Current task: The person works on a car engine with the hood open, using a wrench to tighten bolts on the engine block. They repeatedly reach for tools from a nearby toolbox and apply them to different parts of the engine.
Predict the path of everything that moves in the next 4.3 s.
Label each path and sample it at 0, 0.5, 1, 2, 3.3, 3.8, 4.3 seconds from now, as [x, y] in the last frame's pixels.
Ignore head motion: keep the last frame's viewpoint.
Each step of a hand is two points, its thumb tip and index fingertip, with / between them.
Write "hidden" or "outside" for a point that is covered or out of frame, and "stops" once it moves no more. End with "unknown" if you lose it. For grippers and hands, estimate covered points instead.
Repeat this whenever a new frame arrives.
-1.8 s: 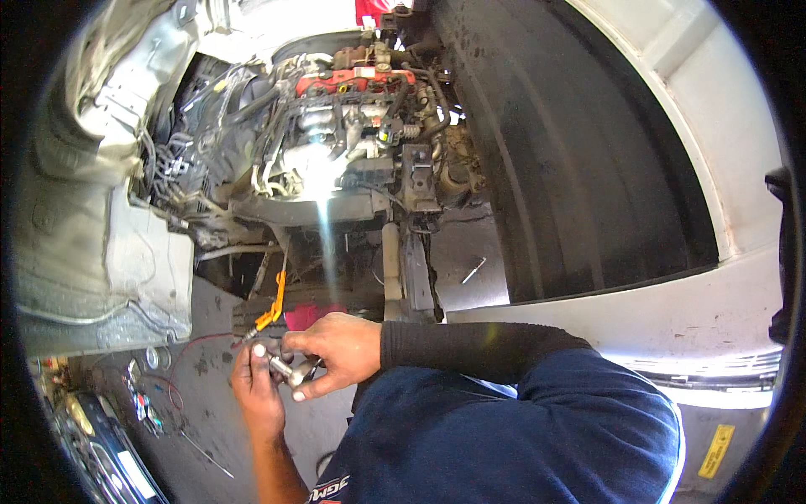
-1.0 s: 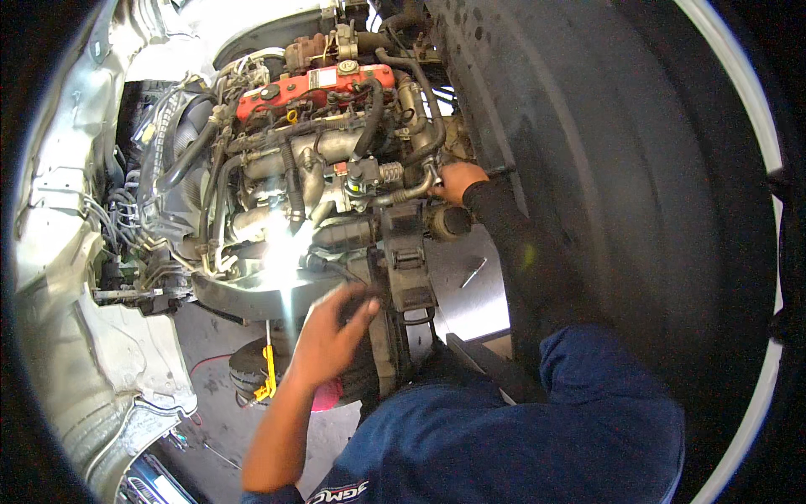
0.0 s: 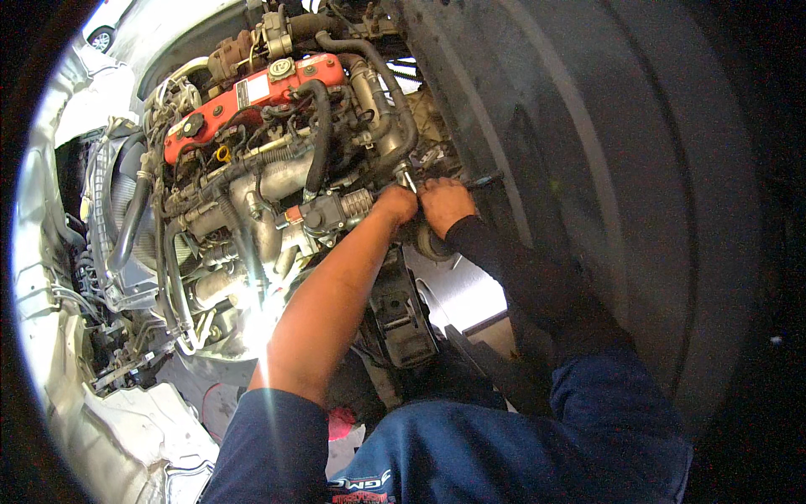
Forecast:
ratchet wrench with socket and black handle: [453, 188] [446, 187] [434, 180] [407, 171] hidden [440, 188] [422, 180]
left hand: [410, 202]/[408, 203] [405, 196]/[402, 198] [403, 204]/[400, 203] [425, 192]/[409, 182] [418, 188]/[412, 180] [429, 201]/[411, 199] [418, 220]/[405, 191]
right hand: [426, 198]/[429, 192] [423, 194]/[426, 190] [415, 185]/[421, 186] [421, 185]/[426, 179] [404, 171]/[411, 171] [458, 192]/[464, 168] [433, 183]/[440, 177]

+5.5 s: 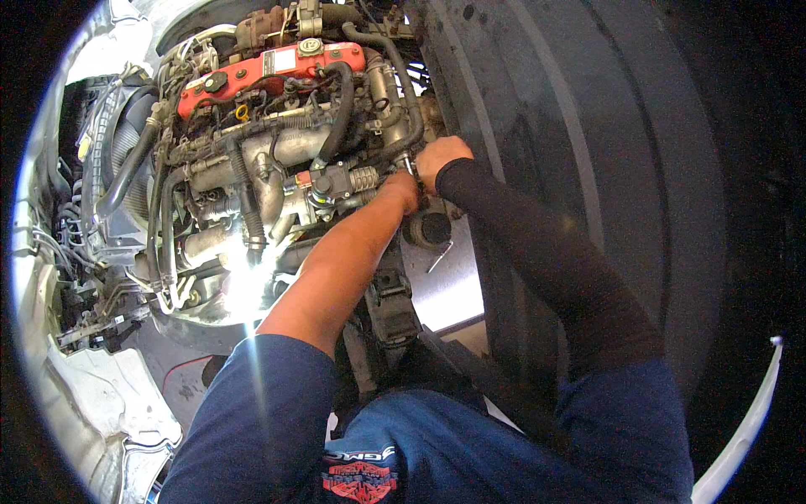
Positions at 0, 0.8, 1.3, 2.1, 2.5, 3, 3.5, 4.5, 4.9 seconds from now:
ratchet wrench with socket and black handle: [418, 174] [438, 176] [445, 180] [437, 179] [424, 190] [413, 195] [414, 197] [420, 196] [421, 197]
left hand: [408, 206]/[404, 186] [422, 192]/[410, 193] [415, 200]/[410, 196] [392, 180]/[388, 177] [392, 174]/[388, 172] [396, 179]/[384, 178] [399, 188]/[378, 187] [405, 191]/[380, 189] [407, 190]/[383, 188]
right hand: [430, 170]/[436, 167] [462, 179]/[465, 169] [470, 181]/[476, 173] [434, 196]/[434, 191] [417, 197]/[421, 193] [413, 199]/[415, 194] [413, 197]/[418, 190] [412, 202]/[421, 193] [412, 204]/[417, 194]

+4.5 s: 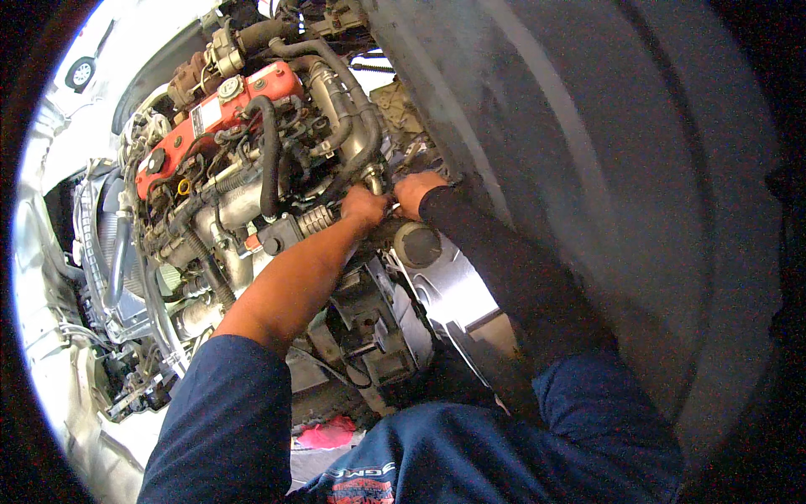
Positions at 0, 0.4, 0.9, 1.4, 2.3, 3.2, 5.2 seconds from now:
left hand: [391, 199]/[366, 201] [392, 198]/[368, 201] [389, 201]/[371, 202] [387, 201]/[371, 202] [388, 198]/[370, 200] [389, 197]/[371, 198] [402, 199]/[389, 194]
right hand: [398, 212]/[407, 198] [399, 214]/[405, 200] [400, 212]/[409, 197] [401, 198]/[404, 198] [423, 185]/[431, 187] [430, 176]/[437, 182] [418, 197]/[428, 196]

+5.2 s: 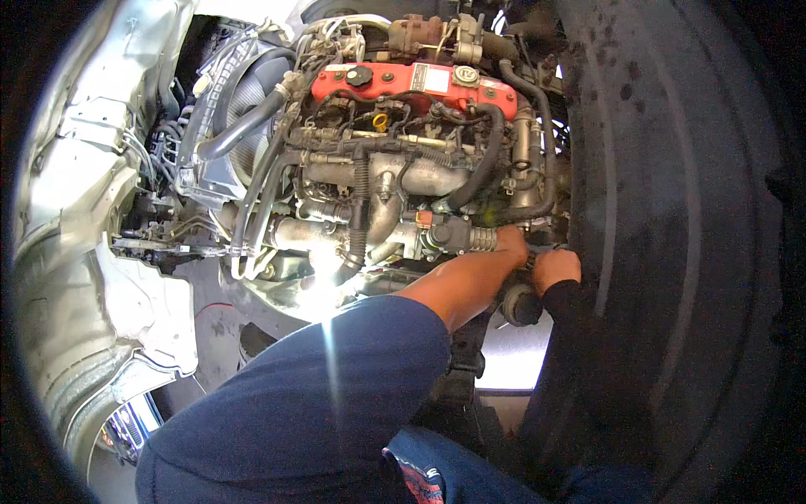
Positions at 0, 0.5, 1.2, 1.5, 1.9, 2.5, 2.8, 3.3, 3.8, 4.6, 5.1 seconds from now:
ratchet wrench with socket and black handle: [534, 253] [543, 250] [539, 248] [539, 250] [530, 239] [540, 246] [542, 245] [541, 248] [559, 249] [546, 262] outside
left hand: [518, 256]/[510, 245] [517, 254]/[509, 245] [518, 253]/[508, 242] [516, 252]/[508, 242] [519, 242]/[510, 235] [517, 253]/[511, 240] [515, 252]/[510, 240] [518, 253]/[511, 240] [543, 275]/[538, 265] [319, 471]/[310, 455] [270, 503]/[279, 492]
right hand: [540, 265]/[545, 269] [554, 265]/[560, 266] [554, 269]/[558, 268] [550, 264]/[553, 266] [534, 252]/[538, 256] [547, 272]/[551, 269] [554, 270]/[557, 269] [557, 271]/[561, 271] [559, 265]/[565, 261] [537, 281]/[578, 267] outside

